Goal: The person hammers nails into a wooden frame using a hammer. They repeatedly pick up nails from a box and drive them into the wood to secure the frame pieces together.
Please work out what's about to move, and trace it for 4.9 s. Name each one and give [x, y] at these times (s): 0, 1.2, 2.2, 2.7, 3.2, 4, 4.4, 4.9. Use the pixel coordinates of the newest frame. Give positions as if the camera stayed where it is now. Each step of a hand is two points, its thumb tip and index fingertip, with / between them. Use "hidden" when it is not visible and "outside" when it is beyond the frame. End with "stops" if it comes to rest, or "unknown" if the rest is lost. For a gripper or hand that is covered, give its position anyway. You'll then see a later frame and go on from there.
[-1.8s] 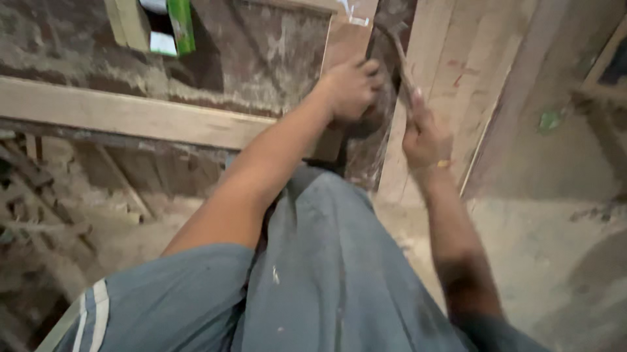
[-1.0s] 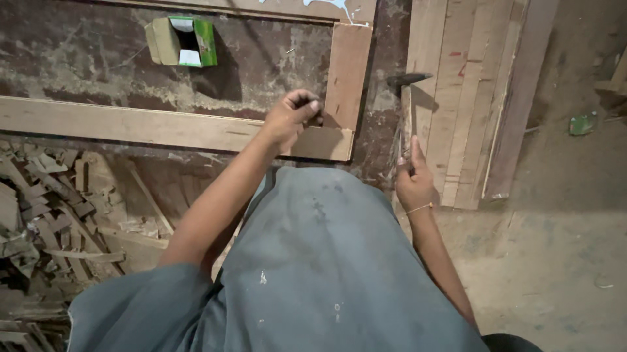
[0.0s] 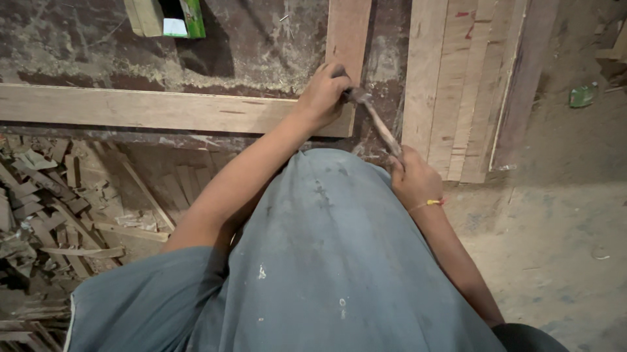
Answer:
hammer with wooden handle: [380, 125] [390, 132] [408, 159] [402, 141] [395, 137] [375, 128] [379, 135] [386, 142]
left hand: [345, 95]/[352, 91] [335, 88]/[323, 87] [336, 91]/[323, 87] [304, 94]/[308, 89] [316, 100]/[314, 88] [334, 101]/[334, 94] [326, 74]/[319, 61] [340, 75]/[323, 65]
right hand: [394, 159]/[403, 147] [391, 153]/[402, 159] [394, 163]/[401, 159] [397, 167]/[406, 174] [392, 164]/[404, 166] [383, 156]/[398, 159] [385, 159]/[394, 157] [389, 165]/[395, 163]

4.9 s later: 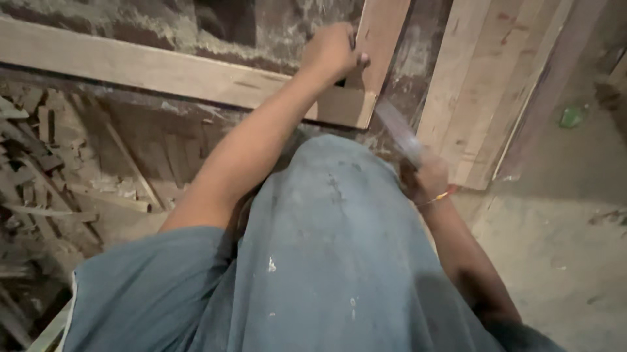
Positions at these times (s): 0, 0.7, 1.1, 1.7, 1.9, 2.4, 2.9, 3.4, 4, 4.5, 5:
hammer with wooden handle: [402, 135] [386, 123] [417, 118] [417, 110] [417, 109] [393, 133] [390, 130] [388, 128] [436, 185] [434, 172] [475, 206]
left hand: [367, 59]/[351, 46] [367, 61]/[356, 49] [277, 16]/[276, 7] [323, 12]/[318, 2] [320, 5]/outside [359, 94]/[364, 88] [355, 94]/[361, 88] [349, 87]/[353, 71] [333, 77]/[343, 58] [309, 19]/[304, 6] [332, 14]/outside
right hand: [402, 158]/[408, 156] [403, 156]/[406, 156] [406, 147]/[414, 154] [407, 135]/[416, 139] [407, 138]/[414, 144] [401, 164]/[408, 169] [401, 161]/[415, 169] [404, 165]/[408, 165] [404, 167]/[407, 164] [415, 170]/[417, 171] [428, 170]/[426, 167]

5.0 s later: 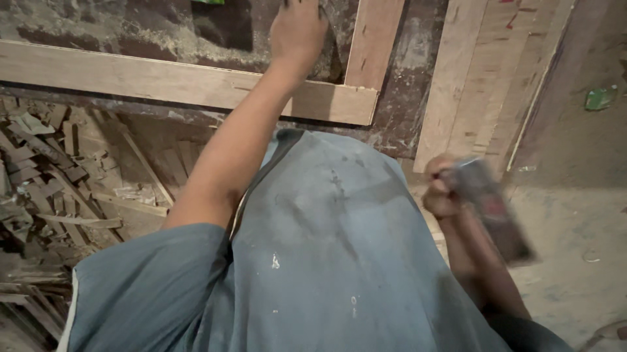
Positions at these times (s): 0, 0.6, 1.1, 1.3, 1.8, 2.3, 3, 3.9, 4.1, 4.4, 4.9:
hammer with wooden handle: [480, 200] [381, 129] [419, 94] [413, 93] [429, 100] [393, 96] [439, 73] [406, 103] [406, 94] [384, 53] [380, 19]
left hand: [322, 14]/outside [319, 77]/[324, 54] [367, 43]/[376, 33] [370, 39]/[377, 32] [365, 65]/[358, 12] [363, 74]/[333, 2] [366, 67]/outside [318, 8]/outside outside outside outside
right hand: [430, 165]/[428, 163] [398, 164]/[407, 165] [417, 140]/[426, 131] [413, 138]/[420, 139] [417, 142]/[424, 142] [403, 142]/[412, 132] [410, 130]/[417, 138] [397, 144]/[405, 147] [396, 142]/[405, 135] [388, 109]/[406, 79] [389, 90]/[394, 50]

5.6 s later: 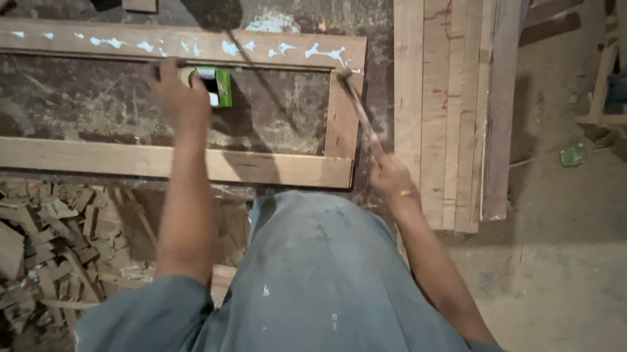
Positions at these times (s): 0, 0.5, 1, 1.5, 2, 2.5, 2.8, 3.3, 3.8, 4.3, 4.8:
hammer with wooden handle: [362, 114] [357, 109] [388, 119] [392, 135] [399, 137] [390, 139] [378, 134] [376, 132] [363, 140] [381, 133] [370, 134]
green cardboard nail box: [210, 87] [214, 88] [224, 109] [226, 118] [238, 129] stops
left hand: [195, 76]/[183, 64] [220, 81]/[209, 72] [227, 111]/[225, 106] [220, 126]/[224, 115] [276, 117]/[266, 96] [336, 106]/[342, 100] [334, 109]/[343, 89] [343, 124]/[327, 90] [345, 134]/[315, 87] [338, 127]/[334, 100] [340, 117]/[340, 105]
right hand: [378, 160]/[377, 135] [376, 160]/[372, 140] [387, 169]/[395, 154] [387, 184]/[400, 161] [393, 185]/[410, 162] [390, 188]/[405, 163] [389, 185]/[393, 159] [390, 188]/[393, 165] [382, 185]/[383, 168] [387, 187]/[396, 164] [380, 186]/[386, 161]

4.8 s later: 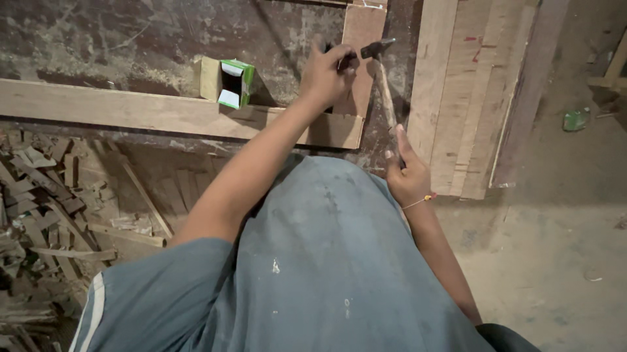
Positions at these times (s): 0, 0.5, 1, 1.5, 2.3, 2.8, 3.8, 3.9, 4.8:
hammer with wooden handle: [385, 93] [375, 85] [372, 91] [383, 87] [386, 101] [389, 92] [393, 95] [389, 119] [360, 103]
left hand: [350, 69]/[351, 55] [357, 84]/[350, 35] [356, 73]/[350, 47] [358, 89]/[338, 80] [356, 91]/[339, 87] [357, 90]/[340, 86] [371, 22]/[359, 21] [370, 18]/[360, 20] [371, 30]/[352, 30]
right hand: [390, 153]/[400, 125] [382, 147]/[391, 115] [382, 152]/[387, 121] [396, 153]/[401, 121] [391, 154]/[401, 129] [396, 148]/[401, 124] [438, 114]/[433, 101] [440, 121]/[429, 110] [393, 152]/[388, 129]

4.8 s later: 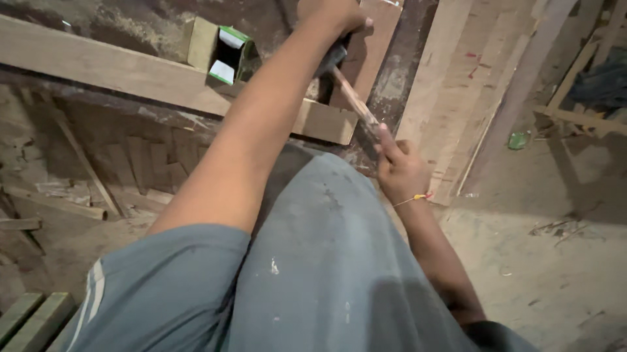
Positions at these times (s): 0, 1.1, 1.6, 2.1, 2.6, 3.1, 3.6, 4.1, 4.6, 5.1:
hammer with wooden handle: [353, 98] [355, 109] [377, 105] [385, 87] [399, 100] [423, 156] [375, 134] [370, 130] [361, 115] [377, 109]
left hand: [370, 24]/[349, 20] [369, 30]/[346, 13] [368, 32]/[346, 28] [371, 29]/[347, 16] [369, 29]/[344, 19] [367, 28]/[340, 26] [367, 40]/[337, 33] [362, 41]/[338, 41] [364, 38]/[335, 44] [361, 34]/[336, 41]
right hand: [379, 151]/[378, 128] [370, 166]/[375, 139] [386, 164]/[396, 141] [395, 155]/[400, 126] [396, 167]/[397, 152] [386, 166]/[388, 166] [373, 175]/[367, 184] [367, 169]/[369, 173] [367, 157]/[374, 159] [370, 156]/[378, 162]

